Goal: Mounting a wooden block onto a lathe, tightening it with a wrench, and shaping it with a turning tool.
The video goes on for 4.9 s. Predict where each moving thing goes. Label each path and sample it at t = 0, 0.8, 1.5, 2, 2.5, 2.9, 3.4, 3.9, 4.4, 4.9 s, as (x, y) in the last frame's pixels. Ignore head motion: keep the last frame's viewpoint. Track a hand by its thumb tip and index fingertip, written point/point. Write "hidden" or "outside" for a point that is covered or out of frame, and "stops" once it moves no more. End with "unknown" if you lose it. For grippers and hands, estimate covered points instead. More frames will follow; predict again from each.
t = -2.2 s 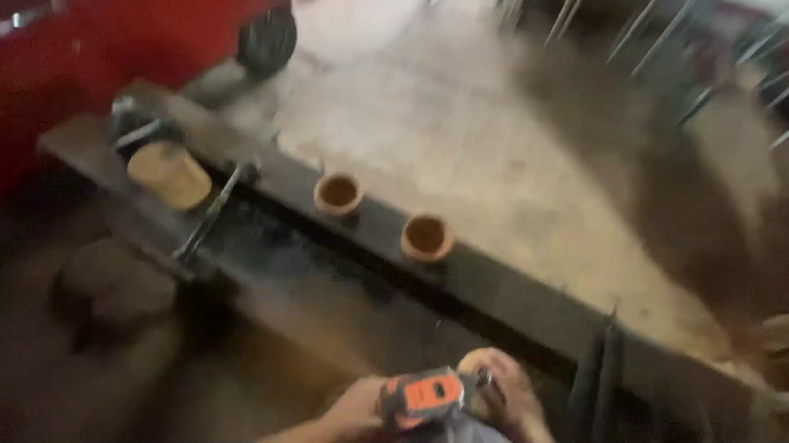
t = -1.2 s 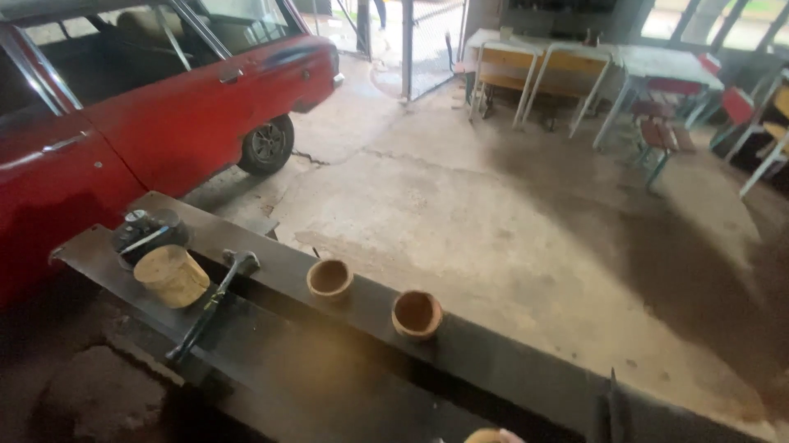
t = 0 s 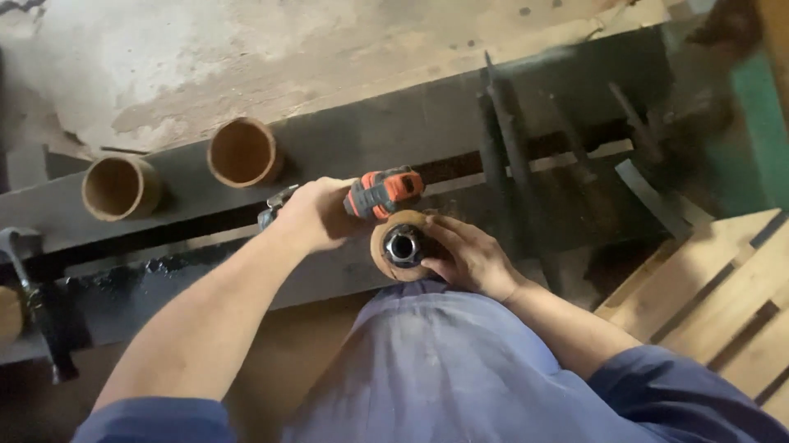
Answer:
orange and black cordless drill: (351, 201) (375, 185) stops
round wooden block with metal faceplate: (404, 245) (406, 246) (405, 245) (408, 266) (421, 271) (479, 254) (476, 296) (564, 415) outside outside
left hand: (374, 229)/(359, 211) (408, 205)/(384, 187) (409, 265)/(386, 238) (366, 291)/(353, 263) (381, 306)/(361, 264) (462, 299)/(440, 253) (422, 333)/(440, 306) (515, 439)/(530, 387) outside outside
right hand: (421, 262)/(424, 226) (451, 259)/(448, 244) (435, 261)/(438, 239) (423, 320)/(421, 289) (441, 318)/(443, 303) (515, 288)/(503, 269) (489, 347)/(489, 289) outside/(600, 426) outside outside

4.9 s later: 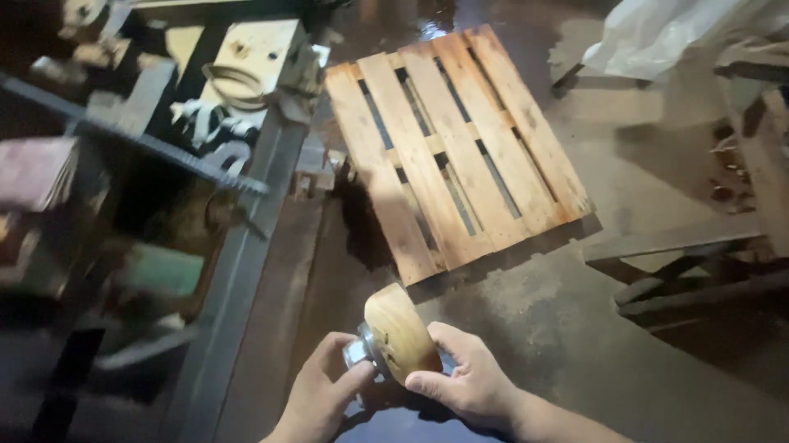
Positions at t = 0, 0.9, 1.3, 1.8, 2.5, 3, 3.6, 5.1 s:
round wooden block with metal faceplate: (394, 336) (501, 48) outside outside outside outside outside outside
left hand: (371, 365)/(364, 356) (492, 79)/(466, 89) outside outside outside outside outside outside
right hand: (408, 380)/(413, 364) (542, 40)/(520, 36) outside outside outside outside outside outside

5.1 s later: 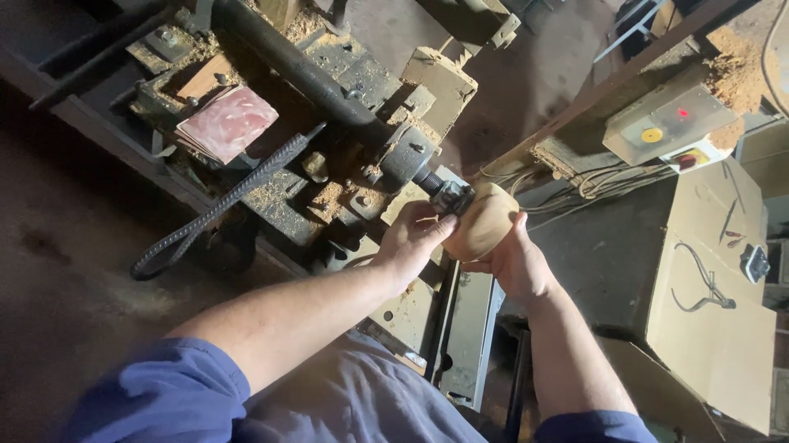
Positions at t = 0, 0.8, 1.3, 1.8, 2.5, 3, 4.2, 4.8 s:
rebar hook spanner with loop handle: (232, 197) (232, 197) (232, 197) (232, 197) (232, 197) (232, 197) (244, 189) (247, 188)
left hand: (448, 226)/(432, 220) (456, 243)/(430, 227) (453, 257)/(426, 237) (437, 270)/(422, 247) (424, 304)/(423, 292) (395, 301)/(397, 293) (213, 250)/(196, 212) (211, 235)/(202, 222)
right hand: (528, 212)/(471, 212) (498, 237)/(515, 187) (520, 210)/(484, 206) (473, 238)/(451, 254) (471, 242)/(466, 244) (488, 207)/(478, 207) (524, 196)/(484, 196) (505, 213)/(499, 204)

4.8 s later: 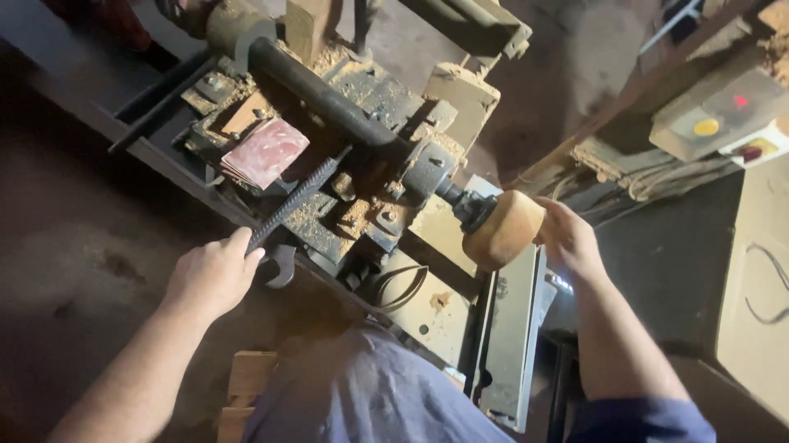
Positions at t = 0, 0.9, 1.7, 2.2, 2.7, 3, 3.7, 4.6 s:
right hand: (537, 221)/(531, 211) (510, 253)/(520, 193) (544, 220)/(542, 186) (527, 231)/(538, 180) (519, 234)/(532, 178) (545, 190)/(529, 193) (492, 267)/(519, 188) (523, 216)/(530, 180)

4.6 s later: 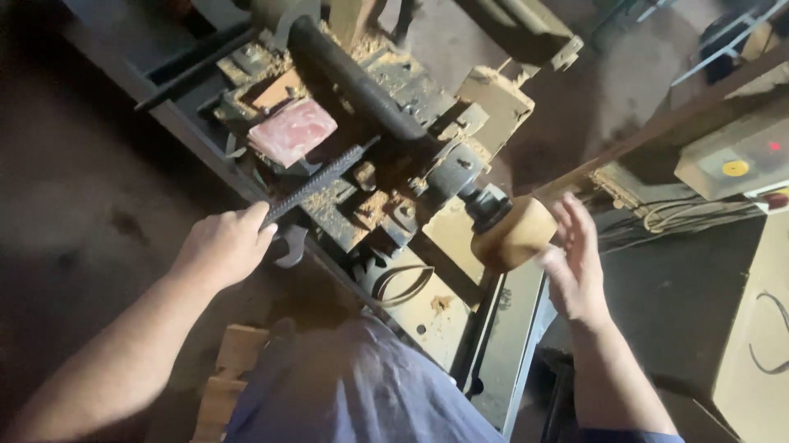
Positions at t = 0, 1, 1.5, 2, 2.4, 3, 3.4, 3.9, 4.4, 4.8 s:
rebar hook spanner with loop handle: (308, 188) (309, 189) (309, 187) (310, 190) (314, 199) (303, 198) (301, 221) (300, 181) (324, 170) (331, 175)
left hand: (268, 230)/(261, 222) (269, 228)/(263, 223) (270, 227)/(265, 220) (272, 225)/(268, 214) (275, 244)/(275, 234) (272, 237)/(274, 210) (250, 293)/(253, 264) (245, 277)/(231, 255) (277, 253)/(258, 226) (271, 248)/(269, 232)
right hand: (544, 236)/(555, 201) (558, 224)/(548, 198) (550, 219)/(545, 208) (520, 254)/(543, 191) (545, 221)/(532, 191) (559, 212)/(511, 203) (546, 234)/(536, 197) (518, 270)/(545, 199) (506, 280)/(543, 205) (513, 272)/(545, 202)

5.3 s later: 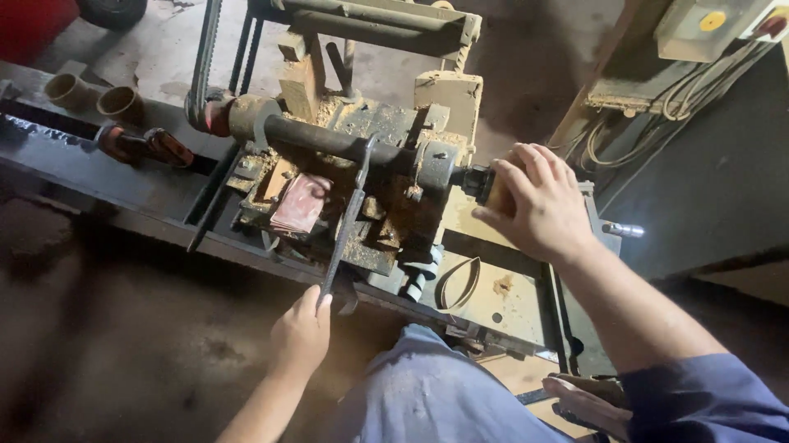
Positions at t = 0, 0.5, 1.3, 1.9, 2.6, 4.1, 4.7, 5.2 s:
round wooden block with metal faceplate: (503, 192) (502, 192) (513, 197) (501, 187) (494, 190) (488, 195) stops
rebar hook spanner with loop handle: (346, 228) (336, 237) (315, 112) (390, 16) (388, 77) (382, 115) stops
large open-end wrench: (346, 295) (346, 295) hidden hidden hidden (305, 325) (292, 350) (326, 264)
left hand: (327, 302)/(320, 291) (298, 326)/(297, 304) (370, 135)/(368, 129) (389, 106)/(381, 119) (383, 122)/(375, 116) (286, 396)/(298, 380) outside/(278, 442) (278, 364)/(260, 351)
right hand: (485, 207)/(503, 161) (487, 177)/(493, 150) (513, 163)/(502, 156) (497, 156)/(500, 139) (483, 182)/(486, 157) (486, 178)/(482, 159) (485, 169)/(482, 153) (488, 167)/(490, 148)

